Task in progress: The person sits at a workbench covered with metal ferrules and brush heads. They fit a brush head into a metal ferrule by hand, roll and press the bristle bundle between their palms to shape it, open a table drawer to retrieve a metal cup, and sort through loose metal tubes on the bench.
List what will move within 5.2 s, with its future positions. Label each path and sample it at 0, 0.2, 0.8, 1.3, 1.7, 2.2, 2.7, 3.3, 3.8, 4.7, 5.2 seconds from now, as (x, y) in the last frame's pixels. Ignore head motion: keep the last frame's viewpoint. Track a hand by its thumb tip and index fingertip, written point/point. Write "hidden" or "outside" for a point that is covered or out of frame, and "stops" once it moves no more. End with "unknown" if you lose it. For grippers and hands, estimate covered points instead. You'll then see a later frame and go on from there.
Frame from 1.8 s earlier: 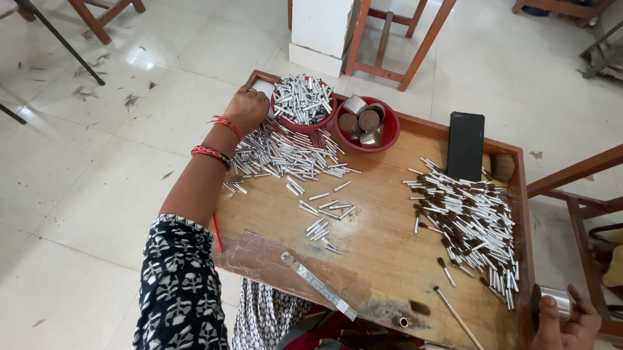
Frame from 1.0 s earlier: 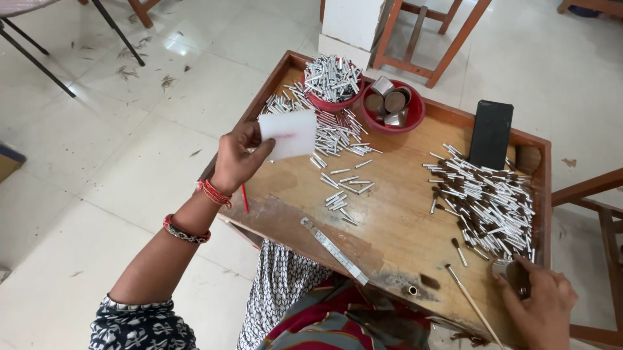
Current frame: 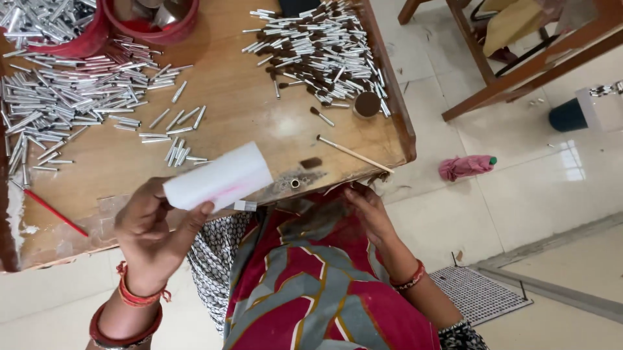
white foam block: (220, 179) (268, 208) (296, 252) (306, 254) (313, 262) (323, 215) (330, 195) (336, 186) hidden hidden hidden
brown bristle bundle: (367, 104) (367, 104) (367, 104) (367, 104) (367, 104) (367, 104) (367, 104) (367, 104) (367, 104) (367, 104) (380, 108)
small wooden drawer: (326, 192) (327, 195) (323, 210) (320, 210) (318, 210) (318, 222) (319, 223) (319, 224) (327, 208) hidden hidden
steel ruler: (219, 206) (219, 206) (219, 206) (219, 206) (219, 206) (219, 206) (219, 206) (219, 206) (219, 206) (213, 197) (204, 196)
left hand: (201, 204)/(187, 188) (236, 227)/(233, 206) (275, 279)/(290, 254) (282, 276)/(299, 255) (285, 286)/(305, 263) (309, 245)/(318, 232) (323, 220)/(327, 211) (329, 208)/(336, 190) (284, 231)/(284, 215) (241, 215)/(234, 202) (253, 197)/(245, 182)
right hand: (349, 192)/(348, 183) (346, 190)/(343, 185) (355, 232)/(355, 227) (357, 231)/(354, 228) (355, 242)/(349, 240) (356, 253)/(352, 244) (356, 256)/(351, 245) (359, 260)/(355, 243) (355, 236)/(353, 213) (346, 219)/(340, 211) (376, 123)/(377, 91)

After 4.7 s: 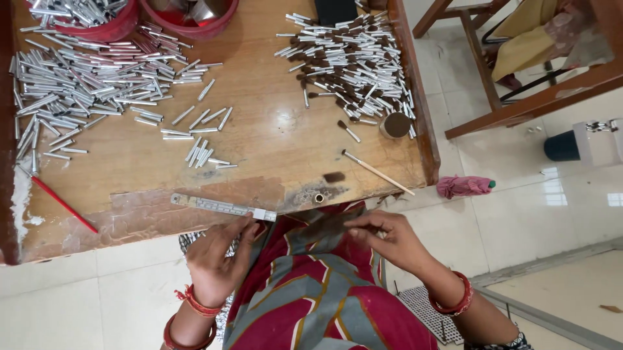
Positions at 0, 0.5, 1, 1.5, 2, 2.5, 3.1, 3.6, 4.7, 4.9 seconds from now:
brown bristle bundle: (396, 124) (403, 126) (350, 184) (344, 204) (348, 211) (350, 215) (349, 201) (344, 201) (342, 196) (338, 194)
shiny bristle wrapper sleeve: (387, 131) (393, 131) (339, 184) (333, 204) (337, 210) (338, 214) (338, 199) (332, 200) (326, 194) (324, 191)
left hand: (251, 228)/(246, 215) (268, 213)/(262, 197) (331, 205)/(331, 169) (335, 224)/(333, 186) (339, 230)/(334, 198) (336, 234)/(330, 202) (326, 215)/(315, 188) (324, 213)/(316, 212) (323, 206)/(316, 210) (323, 204)/(315, 209)
right hand: (356, 235)/(349, 225) (396, 141)/(402, 109) (348, 201)/(350, 164) (340, 221)/(349, 183) (348, 224)/(345, 189) (346, 227)/(348, 196) (342, 215)/(354, 188) (346, 212)/(340, 187) (337, 193)/(337, 180) (343, 185)/(340, 174)

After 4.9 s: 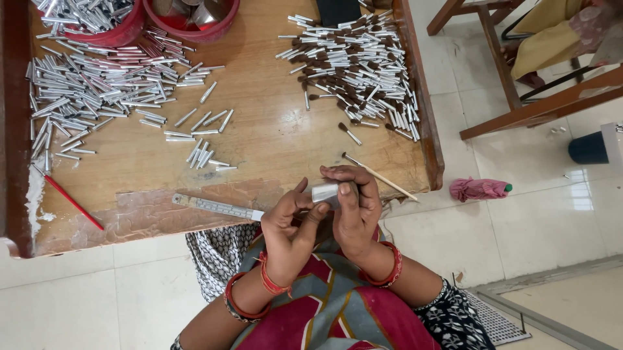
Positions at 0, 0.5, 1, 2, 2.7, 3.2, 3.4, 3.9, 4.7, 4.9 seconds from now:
brown bristle bundle: (339, 195) (355, 173) (481, 163) (345, 162) (312, 166) (318, 164) (327, 163) (334, 163) (334, 161) (335, 168)
shiny bristle wrapper sleeve: (325, 192) (287, 173) (421, 235) hidden hidden hidden hidden hidden hidden hidden
small brass cup mold: hidden (315, 202) (315, 202) (314, 207) (261, 171) stops
left hand: (324, 205)/(315, 210) (294, 190)/(283, 197) (416, 256)/(421, 213) (323, 219)/(319, 200) (299, 180)/(295, 149) (301, 173)/(298, 139) (308, 173)/(308, 137) (312, 174)/(313, 136) (323, 174)/(312, 136) (318, 175)/(313, 138)
right hand: (344, 187)/(342, 176) (372, 154)/(362, 154) (513, 138)/(500, 136) (350, 141)/(344, 142) (316, 149)/(312, 150) (318, 153)/(316, 139) (344, 152)/(332, 128) (359, 142)/(343, 122) (346, 176)/(330, 146) (347, 187)/(333, 151)

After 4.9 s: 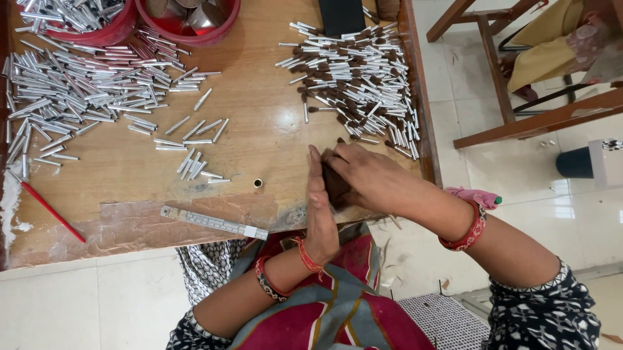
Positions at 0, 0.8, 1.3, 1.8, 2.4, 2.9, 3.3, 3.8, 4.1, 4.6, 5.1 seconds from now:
brown bristle bundle: (334, 179) (335, 187) (335, 189) (337, 171) (332, 162) (328, 161) (328, 163) (328, 164) (327, 163) (329, 162) (332, 159)
thin wooden stick with metal tip: (394, 222) (394, 222) (394, 222) (394, 222) (394, 222) (369, 175) (383, 167) stops
left hand: (318, 189)/(312, 147) (339, 200)/(333, 165) (336, 197)/(333, 172) (338, 196)/(333, 169) (340, 197)/(321, 165) (340, 195)/(318, 162) (345, 197)/(311, 154) (315, 186)/(303, 146) (298, 217)/(297, 169) (305, 194)/(303, 151) (311, 175)/(306, 137)
right hand: (345, 197)/(332, 160) (351, 202)/(339, 175) (349, 207)/(334, 177) (348, 151)/(342, 119) (329, 157)/(314, 126) (371, 183)/(375, 174) (360, 182)/(350, 147) (366, 183)/(352, 139) (350, 225)/(347, 215) (379, 175)/(358, 135) (370, 152)/(349, 118)

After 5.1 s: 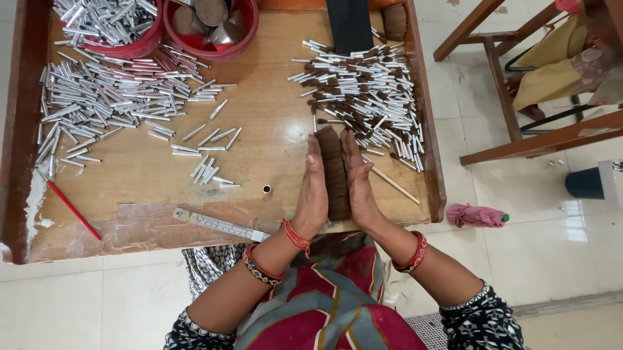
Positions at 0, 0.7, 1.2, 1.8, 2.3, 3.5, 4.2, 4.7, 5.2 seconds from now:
brown bristle bundle: (333, 172) (325, 177) (326, 175) (327, 173) (325, 168) (320, 162) (319, 166) (324, 169) (321, 176)
left hand: (313, 186)/(309, 151) (308, 205)/(308, 164) (314, 229)/(309, 182) (329, 224)/(324, 186) (332, 217)/(329, 191) (325, 213)/(315, 182) (312, 228)/(305, 179) (318, 209)/(310, 163) (274, 254)/(273, 210)
right hand: (370, 166)/(350, 133) (366, 209)/(343, 150) (371, 219)/(357, 167) (343, 221)/(335, 192) (341, 216)/(336, 200) (353, 238)/(349, 222) (371, 219)/(353, 171) (376, 198)/(353, 153) (370, 221)/(349, 160)

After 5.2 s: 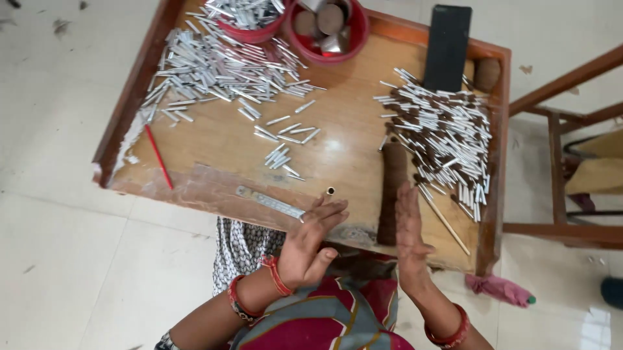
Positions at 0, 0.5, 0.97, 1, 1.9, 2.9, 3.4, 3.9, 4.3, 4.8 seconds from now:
brown bristle bundle: (391, 192) (379, 201) stops
pile of loose silver ferrules: (224, 71) (224, 71) (224, 71) (224, 71) (224, 71) (224, 71) (226, 71) (238, 92) (262, 134) (274, 154)
left hand: (334, 249)/(340, 210) (304, 237)/(291, 210) (315, 240)/(300, 215) (315, 240)/(300, 216) (308, 231)/(298, 206) (245, 138)/(208, 93) (250, 125)/(205, 61) (276, 174)/(252, 101) (286, 195)/(274, 130) (272, 178)/(268, 144)
right hand: (431, 247)/(414, 186) (250, 185)/(241, 162) (154, 147)/(157, 142) (156, 145)/(158, 141) (394, 179)/(397, 173) (380, 205)/(378, 179) (267, 93)/(276, 53) (264, 122)/(262, 93) (277, 150)/(279, 118) (322, 205)/(315, 186)

